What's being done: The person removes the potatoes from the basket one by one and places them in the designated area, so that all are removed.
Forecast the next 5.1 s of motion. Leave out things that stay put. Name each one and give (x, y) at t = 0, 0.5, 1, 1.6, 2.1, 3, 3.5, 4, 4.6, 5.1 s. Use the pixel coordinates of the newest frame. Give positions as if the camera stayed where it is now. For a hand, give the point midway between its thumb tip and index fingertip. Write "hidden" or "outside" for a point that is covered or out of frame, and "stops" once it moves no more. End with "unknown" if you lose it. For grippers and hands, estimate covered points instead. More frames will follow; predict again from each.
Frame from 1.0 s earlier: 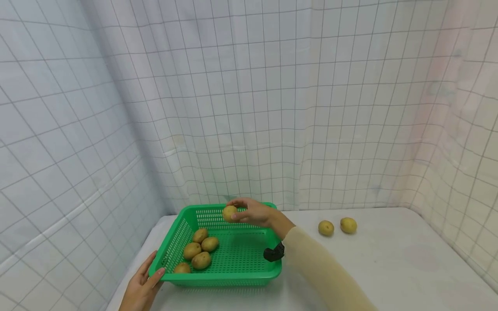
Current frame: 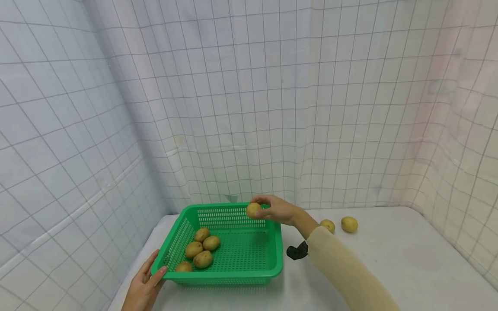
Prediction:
small yellow potato: (254, 211) (267, 211) (280, 210) (292, 210) (305, 210) (339, 208) (358, 213) (365, 220) (369, 228) (370, 228)
right hand: (244, 210) (257, 211) (270, 210) (282, 209) (294, 208) (329, 206) (347, 210) (353, 218) (359, 225) (361, 225)

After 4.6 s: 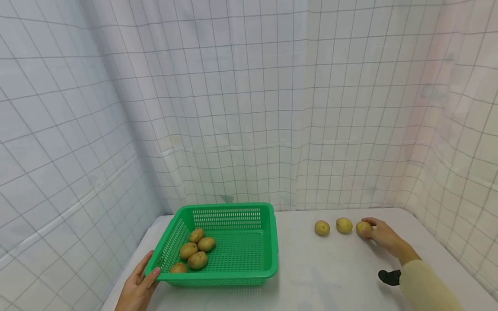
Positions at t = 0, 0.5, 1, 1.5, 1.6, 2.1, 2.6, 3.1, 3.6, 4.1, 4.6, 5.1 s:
right hand: (354, 226) (355, 225) (358, 220) (349, 214) (346, 213) (324, 211) (305, 212) (294, 215) (280, 215) (262, 213) (252, 214) (234, 216)

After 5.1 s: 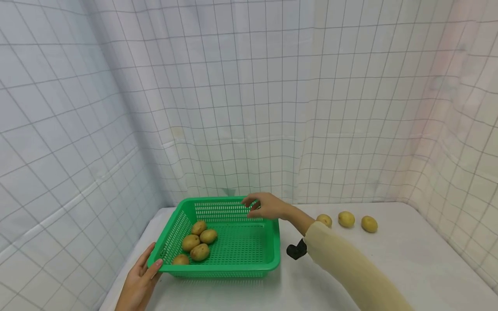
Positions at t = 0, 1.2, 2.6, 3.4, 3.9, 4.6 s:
oblong yellow-brown potato: (208, 236) (208, 236) (213, 235) (205, 227) (207, 215) (228, 209)
right hand: (236, 210) (205, 218) (202, 236) (194, 225) (197, 211) (217, 206)

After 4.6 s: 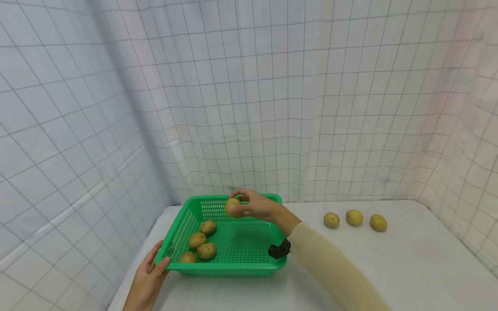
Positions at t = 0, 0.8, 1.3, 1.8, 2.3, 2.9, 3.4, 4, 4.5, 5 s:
oblong yellow-brown potato: (233, 207) (253, 204) (266, 201) (283, 201) (298, 209) (304, 216) (315, 215) (329, 214) (344, 212) (363, 207)
right hand: (223, 205) (242, 202) (254, 200) (271, 200) (285, 205) (292, 211) (302, 209) (316, 209) (331, 207) (351, 201)

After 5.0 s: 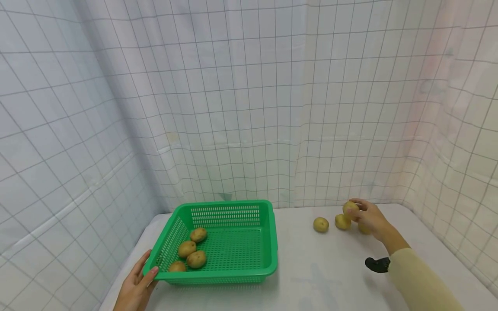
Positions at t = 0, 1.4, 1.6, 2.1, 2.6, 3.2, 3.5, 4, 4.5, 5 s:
oblong yellow-brown potato: (351, 211) hidden (385, 226) stops

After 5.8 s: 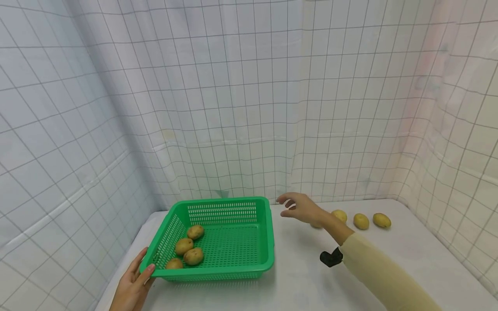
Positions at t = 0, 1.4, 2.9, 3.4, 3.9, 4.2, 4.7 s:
right hand: (271, 208) (247, 210) (198, 221) (185, 238) (186, 256) stops

